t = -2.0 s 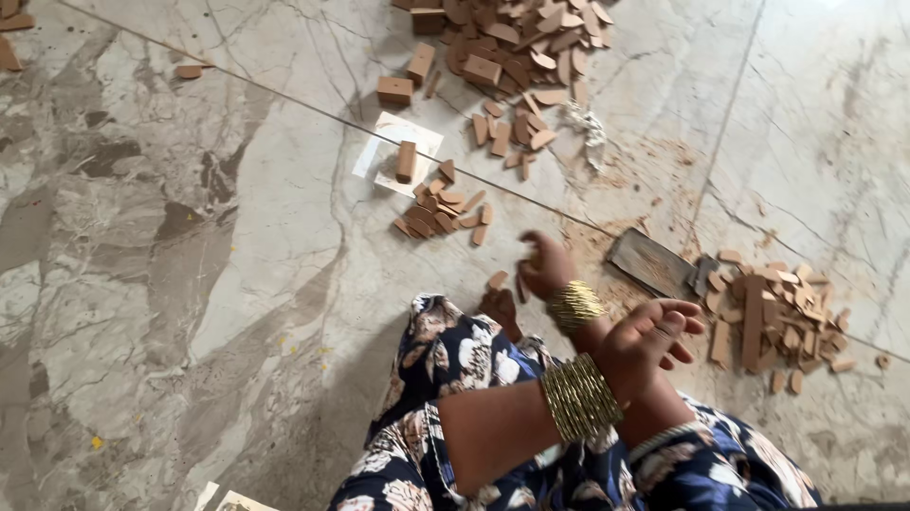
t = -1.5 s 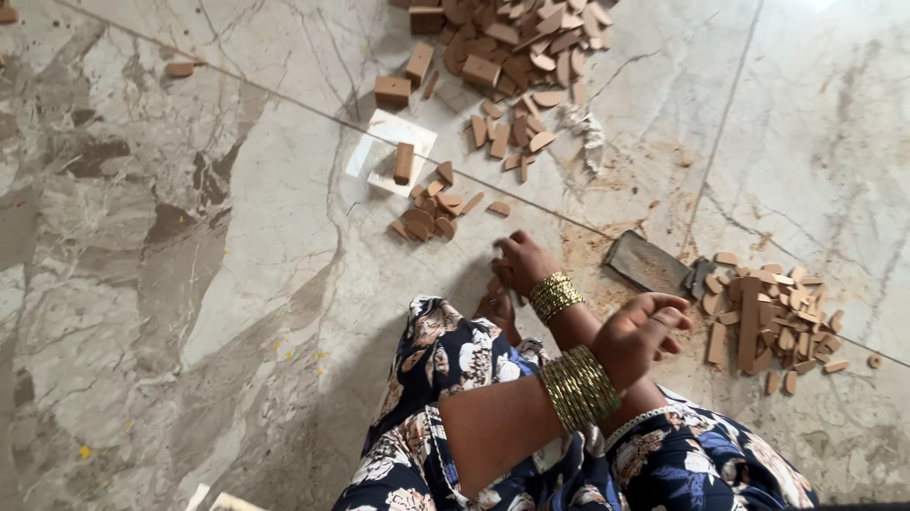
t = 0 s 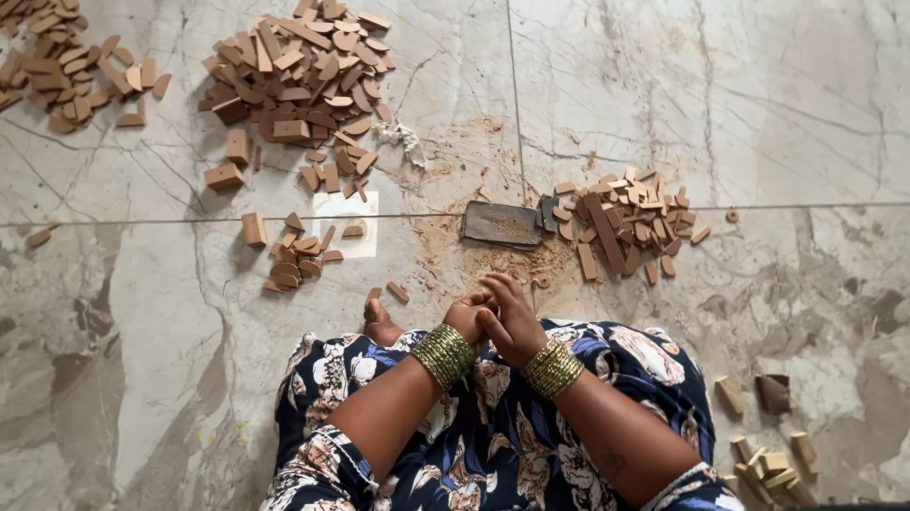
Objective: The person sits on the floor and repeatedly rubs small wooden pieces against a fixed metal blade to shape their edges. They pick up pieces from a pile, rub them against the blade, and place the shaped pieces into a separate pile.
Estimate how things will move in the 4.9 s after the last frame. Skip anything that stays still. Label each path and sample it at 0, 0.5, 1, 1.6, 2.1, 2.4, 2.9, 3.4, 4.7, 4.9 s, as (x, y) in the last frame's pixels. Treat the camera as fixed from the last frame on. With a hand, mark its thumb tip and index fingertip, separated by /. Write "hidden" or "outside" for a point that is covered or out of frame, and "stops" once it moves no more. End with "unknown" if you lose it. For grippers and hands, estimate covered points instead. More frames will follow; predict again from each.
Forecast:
folded tan sandpaper: (538, 292) (528, 272) (521, 279) (511, 287) hidden hidden hidden hidden hidden hidden
small flat wooden piece: hidden hidden hidden hidden (495, 302) (495, 301) (495, 298) (495, 296) (472, 295) (467, 292)
left hand: (495, 301)/(500, 292) (497, 305)/(501, 294) (506, 308)/(507, 295) (488, 294)/(491, 287) (488, 294)/(496, 298) (489, 289)/(490, 306) (475, 281)/(494, 308) (488, 293)/(494, 307) (470, 294)/(479, 299) (466, 284)/(473, 290)
right hand: (482, 311)/(484, 280) (515, 269)/(512, 261) (519, 268)/(517, 258) (518, 270)/(515, 262) (530, 258)/(526, 253) (495, 287)/(497, 276) (489, 290)/(489, 277) (512, 263)/(511, 257) (482, 294)/(482, 281) (475, 296)/(474, 282)

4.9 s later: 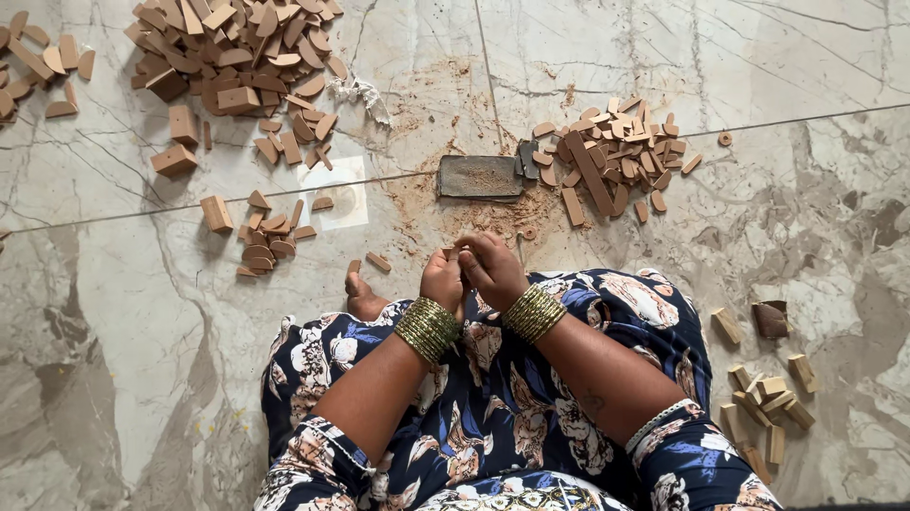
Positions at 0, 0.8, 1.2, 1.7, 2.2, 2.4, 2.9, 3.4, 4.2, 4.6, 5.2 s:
folded tan sandpaper: hidden hidden hidden hidden hidden hidden hidden hidden (581, 243) (510, 244) (509, 221)
small flat wooden piece: (455, 251) (483, 252) (479, 252) (473, 252) (486, 257) hidden hidden hidden hidden hidden hidden
small flat wooden piece: hidden hidden hidden hidden hidden hidden hidden hidden (545, 236) (486, 244) hidden
left hand: (453, 242)/(461, 248) (480, 257)/(487, 252) (478, 256)/(478, 271) (472, 264)/(485, 275) (477, 262)/(476, 282) (473, 256)/(481, 271) (530, 266)/(535, 253) (575, 240)/(588, 223) (526, 242)/(527, 230) (481, 244)/(491, 246) (459, 225)/(467, 234)
right hand: (462, 255)/(460, 240) (490, 219)/(488, 217) (478, 241)/(472, 235) (497, 212)/(491, 203) (498, 216)/(491, 212) (478, 252)/(473, 242) (548, 202)/(557, 187) (439, 233)/(425, 226) (560, 249)/(562, 231) (487, 258)/(487, 233) (488, 255)/(460, 226)

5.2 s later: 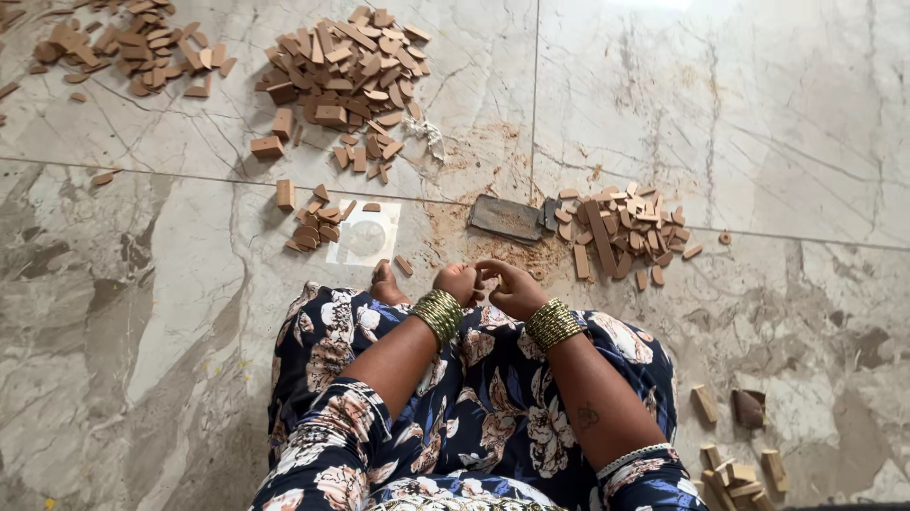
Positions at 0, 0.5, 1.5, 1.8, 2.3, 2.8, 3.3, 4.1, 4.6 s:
folded tan sandpaper: (523, 272) (526, 255) (515, 267) hidden hidden hidden hidden (516, 253) hidden
left hand: (477, 266)/(482, 276) (496, 275)/(500, 279) (501, 276)/(507, 285) (496, 280)/(503, 286) (494, 270)/(497, 279) (493, 262)/(500, 268) (495, 260)/(503, 266) (494, 261)/(503, 269) (488, 252)/(493, 263)
right hand: (497, 297)/(479, 266) (509, 252)/(515, 238) (524, 255)/(515, 251) (501, 254)/(495, 252) (509, 251)/(502, 241) (498, 247)/(495, 243) (501, 248)/(495, 244) (524, 228)/(517, 225) (531, 213)/(520, 208)

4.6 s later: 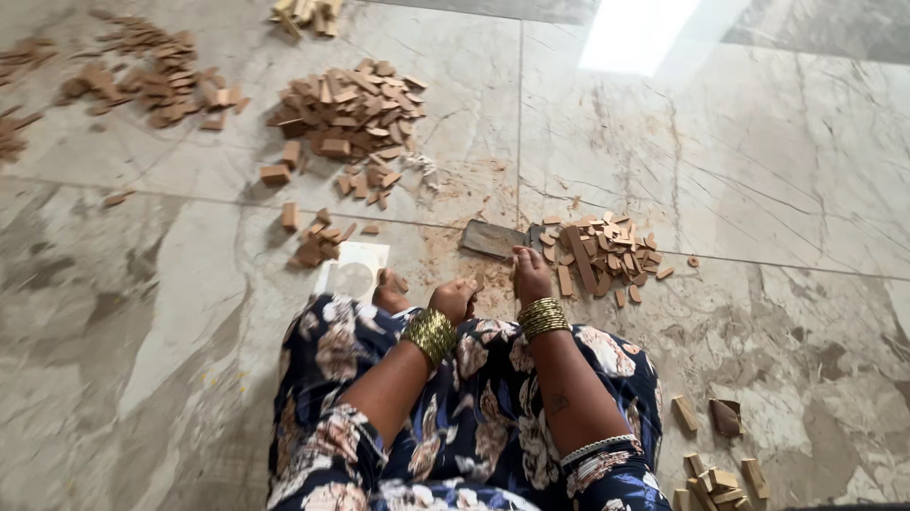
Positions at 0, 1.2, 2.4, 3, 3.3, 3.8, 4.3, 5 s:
folded tan sandpaper: hidden (489, 306) (566, 285) (549, 279) (551, 280) (541, 281) hidden hidden
half-round wooden piece: hidden hidden hidden hidden hidden (389, 255) (418, 262) (463, 273)
left hand: (477, 277)/(482, 289) (474, 287)/(482, 287) (351, 252)/(337, 241) (328, 268)/(320, 272) (330, 280)/(321, 275) (401, 257)/(397, 254) (482, 305)/(486, 303) (461, 269)/(466, 270)
right hand: (518, 240)/(507, 237) (481, 281)/(480, 272) (574, 263)/(566, 256) (569, 259)/(551, 252) (575, 258)/(559, 249) (554, 257)/(552, 250) (483, 278)/(481, 275) (478, 283)/(473, 284)

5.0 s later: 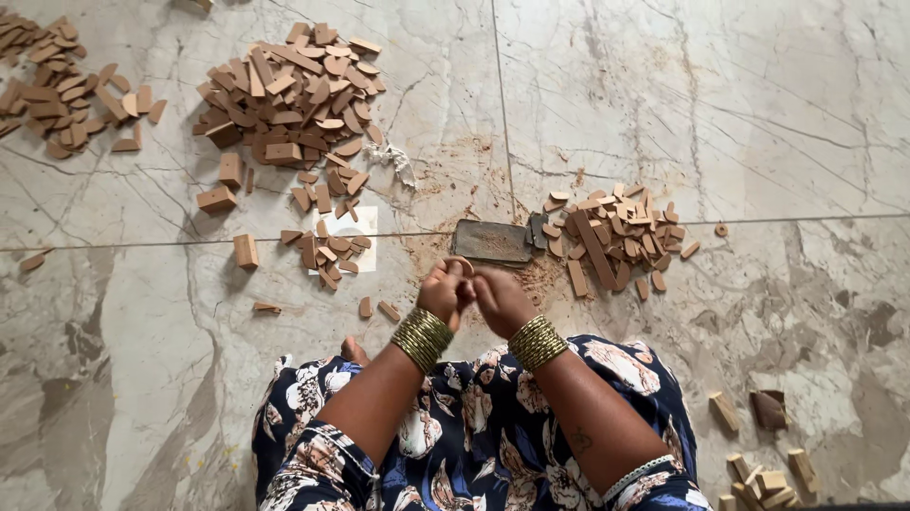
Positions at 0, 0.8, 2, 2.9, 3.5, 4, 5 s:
folded tan sandpaper: hidden hidden hidden (558, 260) (590, 245) (565, 249) (513, 260)
small rounded wooden piece: (365, 307) (365, 307) (365, 307) (365, 307) hidden hidden (493, 275)
left hand: (456, 261)/(462, 260) (459, 277)/(465, 260) (483, 291)/(484, 284) (451, 248)/(440, 212) (380, 292)/(368, 289) (479, 279)/(486, 277) (490, 274)/(496, 269)
right hand: (479, 279)/(473, 277) (488, 267)/(493, 245) (490, 270)/(485, 269) (564, 233)/(560, 223) (615, 225)/(613, 218) (480, 277)/(472, 266) (516, 248)/(510, 245)

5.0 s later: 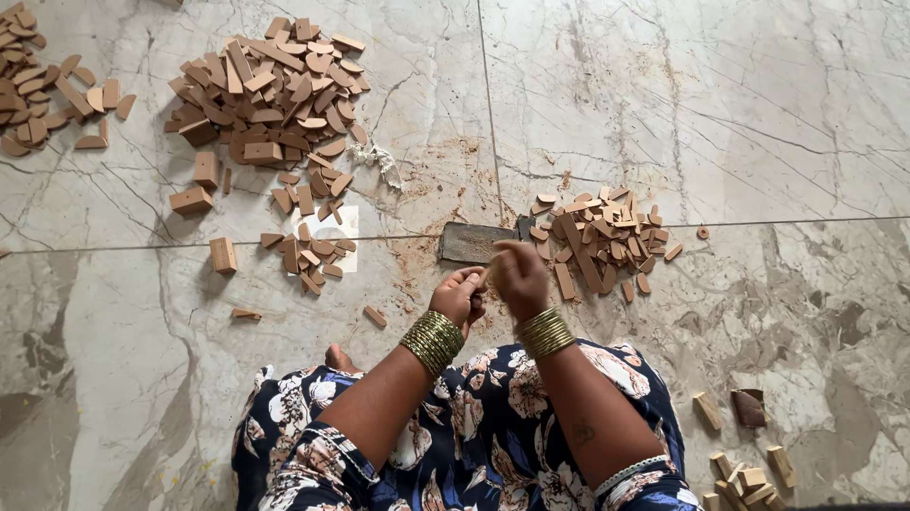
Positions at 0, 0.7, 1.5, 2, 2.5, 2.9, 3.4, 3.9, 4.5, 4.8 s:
folded tan sandpaper: (499, 263) hidden hidden hidden hidden (612, 241) (584, 244) (555, 244) hidden hidden
left hand: (476, 277)/(482, 272) (491, 286)/(502, 288) (482, 286)/(487, 282) (480, 282)/(486, 277) (493, 275)/(474, 266) (405, 234)/(405, 220) (318, 262)/(294, 253) (326, 223)/(328, 226) (467, 304)/(473, 300) (467, 284)/(475, 279)
right hand: (502, 251)/(496, 248) (491, 258)/(484, 253) (488, 263)/(484, 259) (494, 258)/(491, 256) (495, 265)/(499, 271) (640, 224)/(631, 226) (597, 229)/(591, 228) (572, 230)/(558, 227) (460, 286)/(457, 273) (506, 247)/(507, 238)

